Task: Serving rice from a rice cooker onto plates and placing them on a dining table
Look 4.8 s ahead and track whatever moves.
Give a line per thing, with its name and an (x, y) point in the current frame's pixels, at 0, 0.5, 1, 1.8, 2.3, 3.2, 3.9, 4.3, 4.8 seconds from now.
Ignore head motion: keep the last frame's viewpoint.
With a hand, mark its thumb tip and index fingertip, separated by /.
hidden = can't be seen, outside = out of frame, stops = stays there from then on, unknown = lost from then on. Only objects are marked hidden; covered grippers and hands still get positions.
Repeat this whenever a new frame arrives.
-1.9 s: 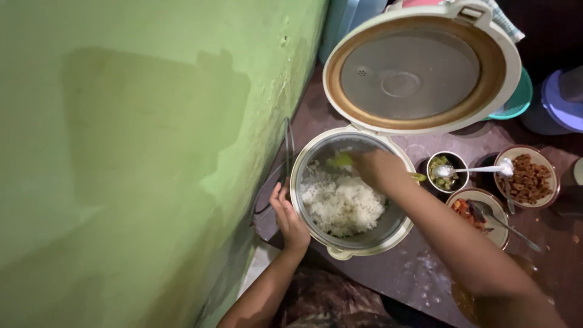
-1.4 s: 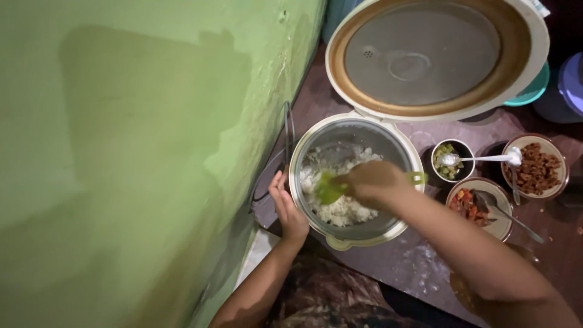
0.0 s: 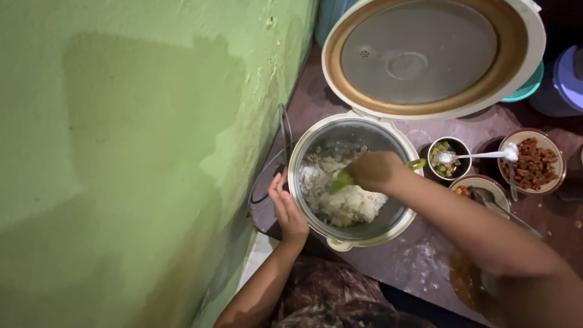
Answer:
green rice paddle: (351, 178) (354, 203) (360, 189) (362, 205) (375, 199) (391, 162) (389, 182) (381, 187) (381, 187)
left hand: (282, 196)/(281, 178) (283, 195)/(282, 179) (285, 194)/(283, 180) (286, 193)/(284, 178) (288, 191)/(284, 177) (287, 192)/(282, 179) (286, 189)/(279, 177) (305, 198)/(291, 179) (481, 305)/(486, 280)
right hand: (347, 181)/(346, 176) (353, 218)/(346, 215) (367, 188)/(348, 190) (372, 203)/(368, 209) (390, 195)/(393, 206) (389, 171)/(392, 163) (395, 193)/(385, 183) (431, 219)/(436, 193) (543, 309)/(549, 302)

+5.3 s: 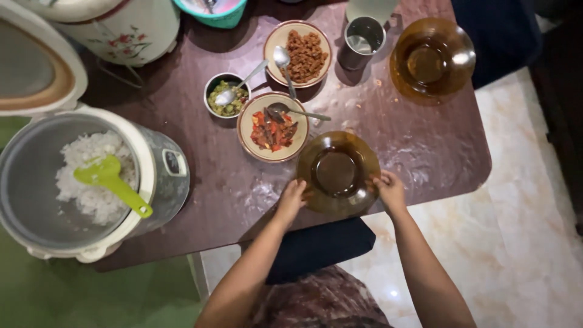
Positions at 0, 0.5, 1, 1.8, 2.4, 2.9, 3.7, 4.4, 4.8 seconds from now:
green rice paddle: (113, 182) (113, 182) (113, 182) (122, 148) (123, 146) (119, 175) (110, 176) (77, 173) (95, 208)
amber glass plate: (338, 173) (300, 207) (181, 267) (41, 281) (111, 295) (76, 302) (98, 295) (80, 232) (66, 226)
left hand: (306, 179)/(301, 178) (260, 227)/(272, 218) outside/(153, 325) outside outside outside outside (38, 284)/(47, 250) (29, 275)/(40, 243)
right hand: (370, 176)/(376, 169) (351, 204)/(351, 192) (172, 201)/(171, 192) (133, 156)/(112, 134) (131, 144)/(121, 143) (106, 185)/(123, 182) (94, 182)/(106, 178) (63, 182)/(72, 167) (138, 223)/(81, 216)

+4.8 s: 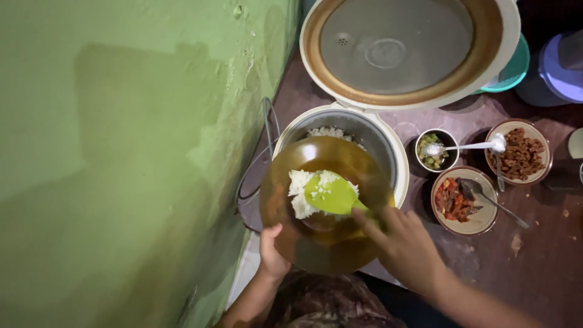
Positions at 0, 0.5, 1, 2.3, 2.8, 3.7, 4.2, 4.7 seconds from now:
green rice paddle: (353, 204) (382, 213) (356, 218) (509, 298) outside outside outside outside
amber glass plate: (326, 205) (337, 204) (324, 199) (447, 264) (490, 304) (447, 276) (502, 283) (502, 283)
left hand: (277, 226)/(284, 201) (279, 230)/(287, 192) (271, 227)/(278, 201) (391, 253)/(408, 233) (450, 289)/(457, 285) (414, 253)/(405, 251) (480, 282)/(477, 267) (546, 284)/(554, 282)
right hand: (382, 238)/(355, 210) (400, 250)/(398, 224) (377, 256)/(369, 231) outside/(486, 309) outside outside outside/(565, 324) outside

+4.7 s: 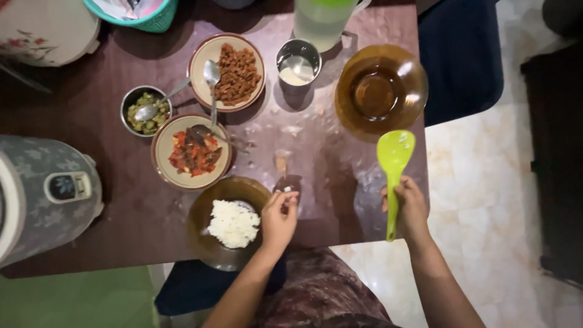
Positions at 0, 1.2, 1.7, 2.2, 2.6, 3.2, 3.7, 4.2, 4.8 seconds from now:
green rice paddle: (394, 174) (419, 146) (295, 200) (186, 237) (177, 249) (191, 249) (146, 320) (105, 307) outside
amber glass plate: (380, 93) (372, 139) (275, 203) (142, 262) (128, 274) (142, 272) (145, 315) outside outside
left hand: (295, 199)/(299, 195) (338, 181)/(318, 142) (254, 256)/(229, 216) (153, 319)/(117, 285) outside/(103, 296) (137, 321)/(110, 277) outside/(115, 316) outside outside
right hand: (396, 187)/(392, 179) (423, 162)/(419, 150) (317, 209)/(316, 200) (293, 190)/(290, 184) (282, 191)/(279, 179) (243, 239)/(245, 230) (180, 326)/(175, 306) outside/(129, 311) outside

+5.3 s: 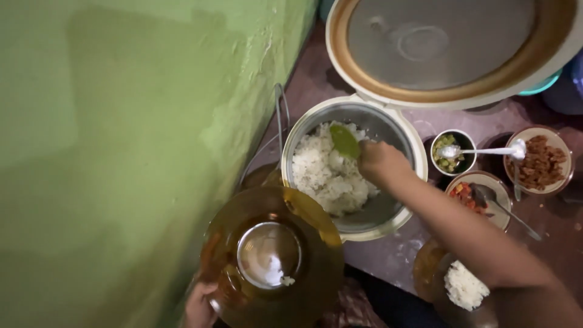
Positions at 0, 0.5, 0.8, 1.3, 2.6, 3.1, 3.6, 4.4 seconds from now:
green rice paddle: (355, 149) (342, 152) (337, 158) (344, 168) (353, 229) (393, 146) (374, 138) (370, 168)
amber glass plate: (271, 256) (259, 261) (258, 260) (260, 258) (337, 205) (281, 231) (266, 245) (260, 250)
left hand: (215, 283)/(222, 251) (206, 286)/(212, 239) (205, 287)/(209, 242) (204, 284)/(216, 272) (286, 223)/(285, 188) (230, 253)/(234, 233) (212, 274)/(221, 261) (209, 280)/(220, 261)
right hand: (370, 159)/(362, 157) (343, 154)/(349, 164) (333, 158)/(342, 168) (346, 162)/(346, 173) (375, 255)/(356, 226) (414, 169)/(402, 150) (377, 147)/(379, 137) (353, 182)/(376, 182)

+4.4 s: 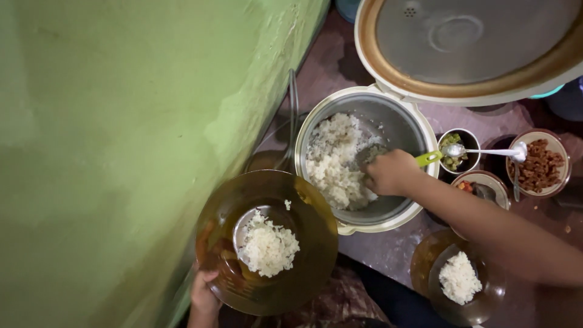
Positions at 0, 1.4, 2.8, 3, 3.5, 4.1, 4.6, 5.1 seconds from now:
green rice paddle: (383, 166) (449, 164) (423, 196) (396, 206) (393, 233) (372, 245) (376, 228) (379, 235)
amber glass plate: (267, 242) (323, 209) (362, 191) (358, 190) (356, 195) (351, 198) (353, 204) (346, 208)
left hand: (215, 271)/(226, 252) (266, 231)/(272, 232) (305, 215)/(303, 168) (305, 213)/(298, 169) (302, 214)/(300, 167) (298, 219)/(292, 174) (294, 224)/(289, 179) (291, 226)/(285, 188)
right hand: (365, 179)/(387, 180) (452, 173)/(456, 162) (449, 234)/(434, 201) (415, 234)/(401, 211) (440, 254)/(407, 232) (406, 261)/(385, 240) (418, 257)/(389, 230) (425, 258)/(393, 232)

